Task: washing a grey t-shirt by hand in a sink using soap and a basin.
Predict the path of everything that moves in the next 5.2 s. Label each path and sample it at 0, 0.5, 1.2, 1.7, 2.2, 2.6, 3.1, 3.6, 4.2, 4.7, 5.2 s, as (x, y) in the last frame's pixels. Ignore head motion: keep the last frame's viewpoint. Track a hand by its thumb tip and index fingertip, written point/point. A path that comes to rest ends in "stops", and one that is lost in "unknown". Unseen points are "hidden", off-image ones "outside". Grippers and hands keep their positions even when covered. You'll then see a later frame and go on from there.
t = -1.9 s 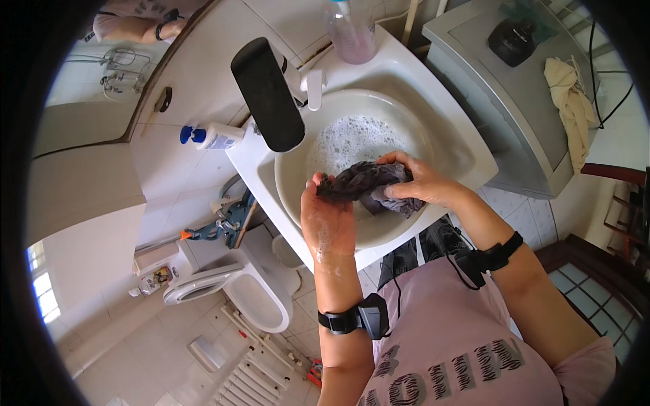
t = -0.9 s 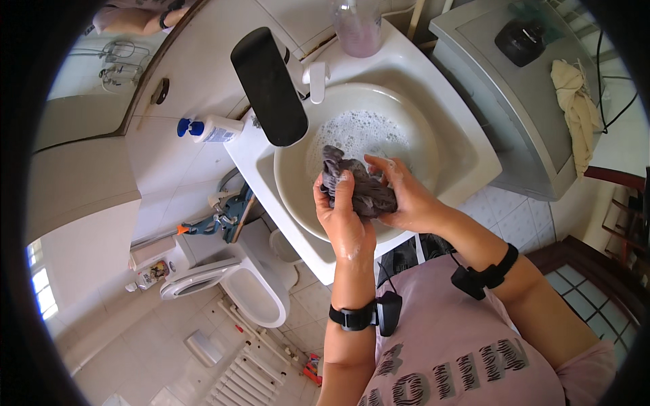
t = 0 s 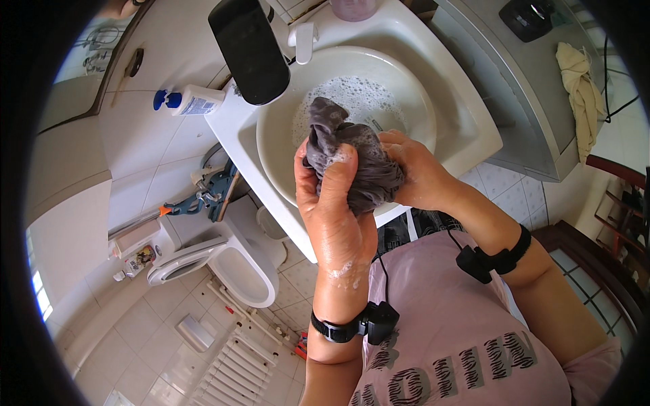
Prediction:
grey t-shirt: (355, 158) (381, 151) (412, 197) (436, 197) (443, 159) (428, 129) (407, 141) (402, 187) (344, 147) (363, 155) (367, 138)
left hand: (343, 151)/(326, 131) (384, 157)/(364, 132) (431, 223)/(415, 193) (473, 234)/(474, 200) (503, 185)/(499, 144) (449, 132)/(423, 102) (421, 153)/(398, 120) (432, 225)/(412, 199) (329, 129)/(331, 122) (327, 133)/(346, 130) (309, 138)/(332, 134)
right hand: (375, 187)/(368, 162) (382, 196)/(368, 160) (386, 211)/(382, 193) (396, 204)/(393, 195) (427, 171)/(424, 145) (401, 172)/(400, 133) (387, 184)/(382, 150) (390, 224)/(384, 209) (351, 184)/(342, 163) (338, 132)/(353, 138) (327, 161)/(339, 166)

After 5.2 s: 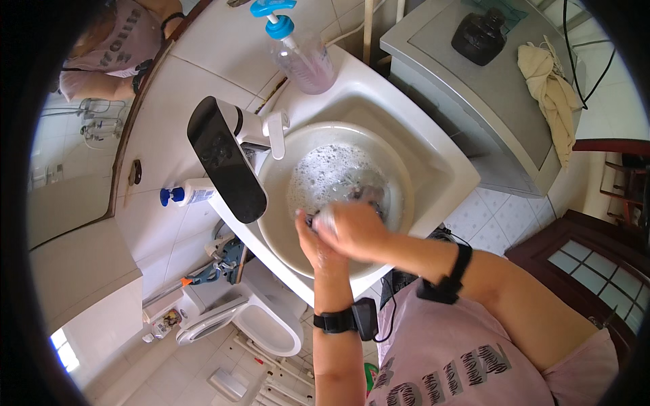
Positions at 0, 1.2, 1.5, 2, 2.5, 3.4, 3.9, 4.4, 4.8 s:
grey t-shirt: (350, 206) (319, 220) (337, 215) (334, 214) (331, 220) (323, 207) (324, 208) (343, 223) (350, 228)
left hand: (300, 215)/(320, 206) (286, 227)/(300, 213) (313, 218)/(328, 207) (287, 233)/(313, 206) (287, 229)/(303, 204) (311, 220)/(325, 215) (317, 218)/(329, 210) (313, 219)/(328, 201) (314, 223)/(333, 205)
right hand: (317, 236)/(330, 238) (358, 249)/(336, 228) (326, 218)/(341, 215) (336, 189)/(333, 202) (348, 187)/(339, 193) (319, 247)/(323, 235) (326, 227)/(337, 222) (349, 182)/(334, 202) (360, 229)/(337, 199)

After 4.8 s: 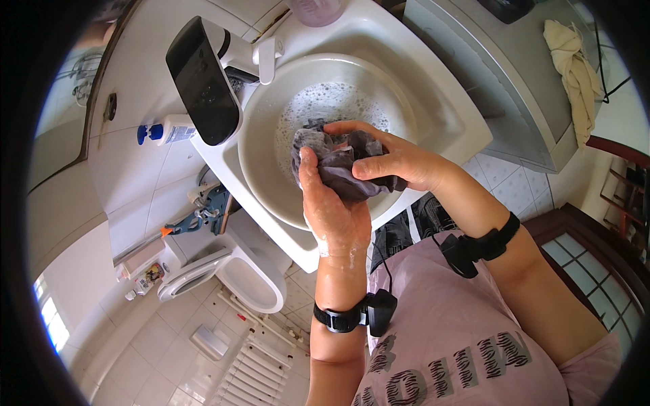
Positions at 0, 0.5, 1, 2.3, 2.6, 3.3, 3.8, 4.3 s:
grey t-shirt: (343, 164) (328, 162) (324, 153) (347, 148) (341, 138) (327, 155) (325, 148) (333, 156)
left hand: (301, 155)/(326, 138) (291, 159)/(317, 139) (301, 158)/(325, 149) (330, 159)/(344, 151) (328, 154)/(346, 149) (311, 162)/(336, 155) (325, 159)/(340, 148) (309, 166)/(325, 152)
right hand: (355, 164)/(331, 132) (349, 175)/(314, 128) (344, 208)/(325, 193) (362, 98)/(368, 113) (352, 85)/(357, 103) (337, 212)/(323, 195) (326, 163)/(339, 157) (312, 174)/(320, 168)

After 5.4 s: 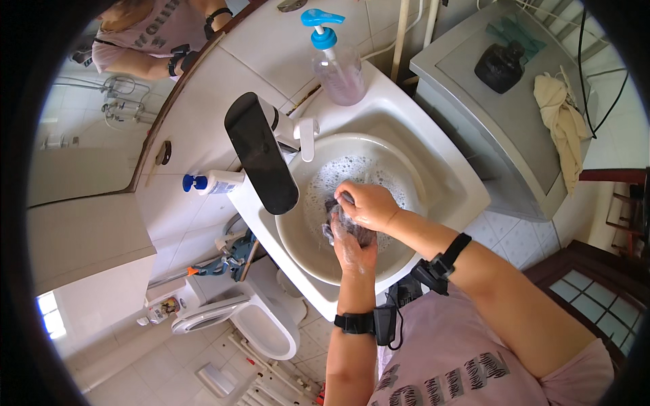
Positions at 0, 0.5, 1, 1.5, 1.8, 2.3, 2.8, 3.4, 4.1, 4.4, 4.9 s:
grey t-shirt: (347, 221) (333, 230) (341, 229) (336, 232) (340, 219) (346, 218) (352, 230) (363, 232) (339, 208) (337, 223) (339, 227)
left hand: (326, 218)/(339, 209) (314, 223)/(321, 215) (320, 226)/(336, 221) (298, 232)/(317, 215) (311, 227)/(330, 214) (321, 227)/(337, 214) (311, 224)/(333, 208) (332, 224)/(343, 213) (303, 226)/(307, 228) (300, 229)/(306, 229) (298, 225)/(314, 211)
right hand: (336, 213)/(336, 207) (339, 230)/(332, 215) (335, 239)/(339, 233) (350, 241)/(344, 211) (354, 246)/(334, 221) (337, 261)/(344, 253) (347, 246)/(342, 202) (338, 225)/(347, 219) (354, 213)/(354, 194) (363, 217)/(346, 205) (319, 261)/(311, 250)

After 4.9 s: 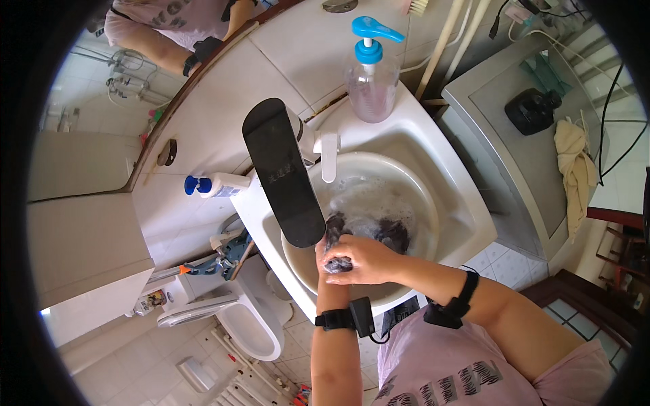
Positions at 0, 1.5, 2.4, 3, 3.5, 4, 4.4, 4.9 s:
grey t-shirt: (355, 239) (359, 230) (355, 239) (364, 243) (362, 228) (350, 241) (355, 243) (371, 244)
left hand: (313, 229)/(330, 216) (320, 231)/(314, 227) (325, 231)/(340, 230) (333, 226)/(339, 219) (319, 230)/(314, 225) (311, 231)/(329, 219) (320, 230)/(334, 228) (326, 237)/(338, 232)
right hand: (333, 272)/(326, 259) (373, 221)/(363, 209) (333, 268)/(337, 254) (347, 210)/(355, 212) (371, 225)/(367, 207) (345, 268)/(335, 251) (335, 259)/(339, 244) (337, 250)/(348, 246)

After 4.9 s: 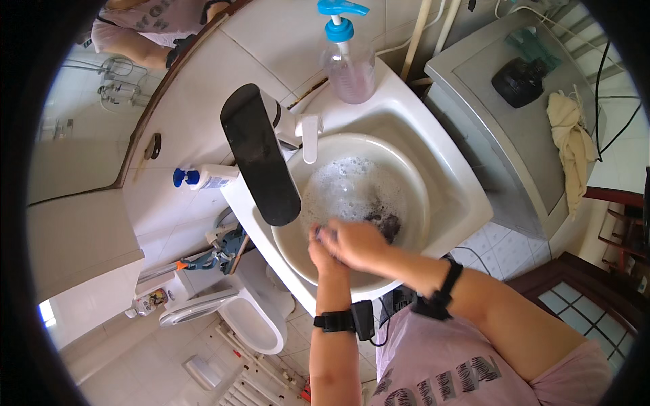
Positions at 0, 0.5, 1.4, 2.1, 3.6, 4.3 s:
grey t-shirt: (361, 228) (347, 217) (349, 230) (330, 218) (345, 229) (334, 229)
left hand: (315, 224)/(327, 219) (328, 218)/(320, 215) (315, 217)/(329, 213) (312, 229)/(302, 204) (320, 218)/(333, 208) (300, 219)/(320, 210)
right hand: (325, 236)/(337, 232) (363, 216)/(353, 193) (325, 238)/(334, 225) (365, 254)/(360, 225) (334, 207)/(343, 205) (337, 242)/(320, 236)

